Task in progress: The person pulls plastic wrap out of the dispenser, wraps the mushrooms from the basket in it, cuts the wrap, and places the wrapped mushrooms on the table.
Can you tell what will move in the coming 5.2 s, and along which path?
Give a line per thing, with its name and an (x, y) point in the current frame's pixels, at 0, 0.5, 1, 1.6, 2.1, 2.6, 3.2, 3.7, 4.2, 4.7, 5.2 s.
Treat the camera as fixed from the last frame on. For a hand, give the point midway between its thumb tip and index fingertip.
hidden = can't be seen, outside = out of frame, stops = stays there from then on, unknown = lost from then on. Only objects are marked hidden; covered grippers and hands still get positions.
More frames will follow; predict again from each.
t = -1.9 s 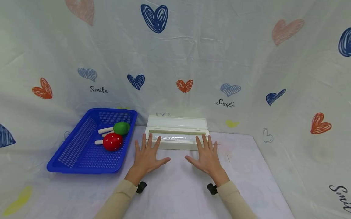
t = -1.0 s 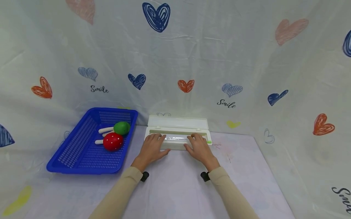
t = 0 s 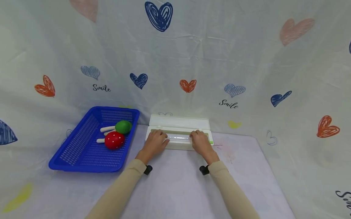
clear plastic wrap: (179, 138) (179, 137) (180, 137) (180, 138) (180, 138) (180, 139) (180, 142) stops
left hand: (165, 140) (162, 137) (161, 135) (160, 137) (159, 139) (158, 144) (157, 150) (157, 152) (158, 155) (158, 156) (158, 153)
right hand: (190, 138) (191, 137) (194, 138) (196, 139) (197, 142) (198, 146) (199, 151) (200, 153) (200, 157) (202, 159) (204, 155)

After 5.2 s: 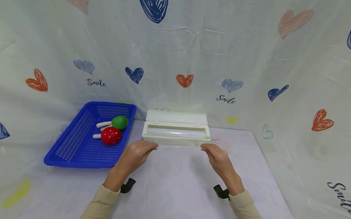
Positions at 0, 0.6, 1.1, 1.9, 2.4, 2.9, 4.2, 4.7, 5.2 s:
clear plastic wrap: (178, 139) (178, 143) (176, 154) (175, 159) stops
left hand: (155, 149) (154, 155) (152, 173) (151, 177) (146, 178) (141, 181) (105, 114) (104, 120) (103, 124)
right hand: (201, 150) (201, 155) (197, 173) (194, 178) (205, 168) (196, 168) stops

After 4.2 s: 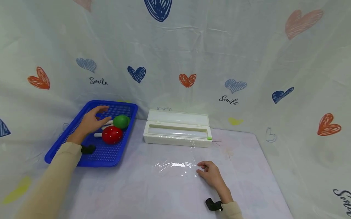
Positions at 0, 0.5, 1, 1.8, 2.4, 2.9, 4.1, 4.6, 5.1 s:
large green-capped toy mushroom: (118, 122) (118, 122) (117, 122) (107, 112) (99, 108) (107, 105) (179, 149) (181, 155) (183, 155)
clear plastic wrap: (176, 160) (176, 160) (176, 160) (176, 160) (176, 160) (176, 160) (176, 160) (176, 160) (185, 162)
left hand: (106, 113) (105, 119) (104, 123) (92, 116) (82, 112) (90, 114) (164, 152) (166, 159) (175, 160)
right hand: (197, 171) (196, 171) (196, 171) (196, 171) (196, 171) (196, 171) (196, 171) (200, 171) (205, 174)

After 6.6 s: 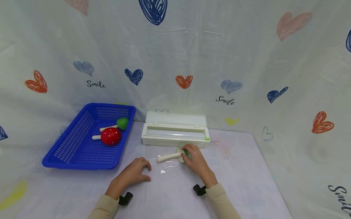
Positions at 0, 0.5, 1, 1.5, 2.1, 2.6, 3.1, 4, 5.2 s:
large green-capped toy mushroom: (177, 156) (176, 155) (177, 155) (177, 155) (177, 151) (177, 147) (178, 142) (178, 142) (182, 140)
clear plastic wrap: (171, 159) (170, 157) (171, 154) (171, 153) (171, 150) (171, 146) (172, 141) (171, 140) (174, 138)
left hand: (148, 177) (147, 166) (157, 151) (157, 154) (159, 155) (155, 147) (159, 144) stops
right hand: (180, 154) (179, 154) (179, 154) (178, 153) (185, 151) (185, 147) (183, 145) (183, 143) (187, 142)

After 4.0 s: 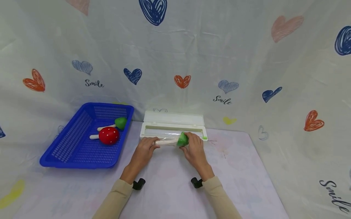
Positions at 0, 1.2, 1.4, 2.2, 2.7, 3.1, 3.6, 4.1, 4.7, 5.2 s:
large green-capped toy mushroom: (177, 141) (180, 139) (180, 139) (182, 152) (179, 159) (177, 158) (175, 157) (179, 157) stops
clear plastic wrap: (170, 139) (175, 138) (177, 138) (181, 148) (174, 152) (174, 152) (172, 152) (186, 151) stops
left hand: (158, 144) (159, 142) (159, 143) (160, 153) (157, 160) (156, 159) (158, 158) (165, 155) (182, 142) (197, 138)
right hand: (181, 141) (186, 140) (186, 141) (187, 155) (183, 161) (180, 158) (178, 157) (191, 149) (201, 138) (201, 139)

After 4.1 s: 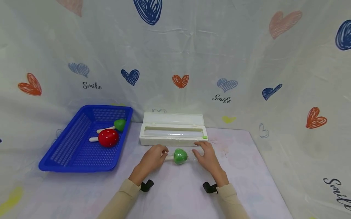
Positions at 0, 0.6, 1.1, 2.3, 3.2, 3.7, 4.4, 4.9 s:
small green cutter slider: (205, 137) (205, 137) (205, 137) (205, 137) (203, 137) (194, 137) (192, 137) (185, 137)
left hand: (165, 155) (182, 141) (197, 137) (204, 138) (199, 138) (194, 138) (191, 138) (184, 138)
right hand: (192, 148) (201, 137) stops

